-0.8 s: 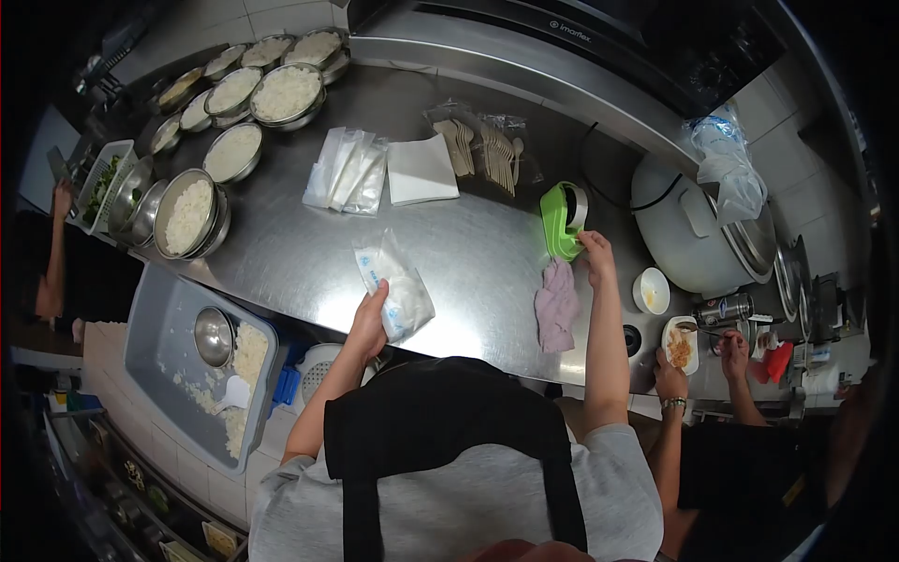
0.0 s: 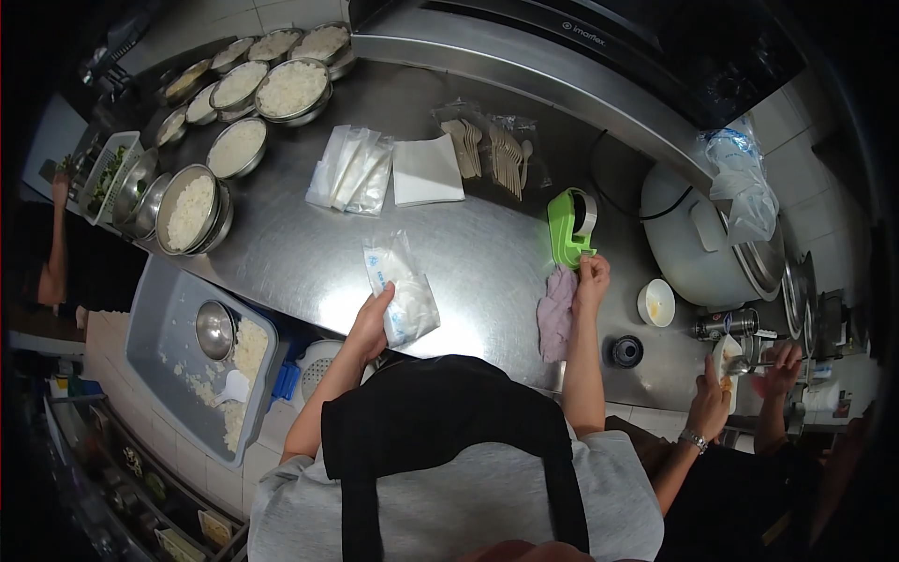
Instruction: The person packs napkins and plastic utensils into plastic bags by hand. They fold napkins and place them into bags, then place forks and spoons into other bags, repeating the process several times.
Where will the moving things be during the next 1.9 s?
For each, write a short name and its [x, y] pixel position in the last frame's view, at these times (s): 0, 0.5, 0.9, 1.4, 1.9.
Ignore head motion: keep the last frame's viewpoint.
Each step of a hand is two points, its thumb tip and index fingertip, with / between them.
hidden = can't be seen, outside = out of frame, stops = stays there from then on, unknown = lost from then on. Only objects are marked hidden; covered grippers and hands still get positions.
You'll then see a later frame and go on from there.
clear plastic bag with napkin and blue print: [402, 289] [404, 291] [399, 310] [365, 323] [304, 253]
small piece of clear tape: [587, 253] [544, 270] [395, 295] hidden hidden
left hand: [388, 279]/[401, 280] [386, 277]/[408, 282] [378, 294]/[404, 292] [336, 311]/[352, 301] [304, 262]/[292, 244]
right hand: [584, 254]/[584, 257] [548, 260]/[545, 255] [396, 294]/[392, 238] [389, 340]/[393, 351] [398, 286]/[393, 295]

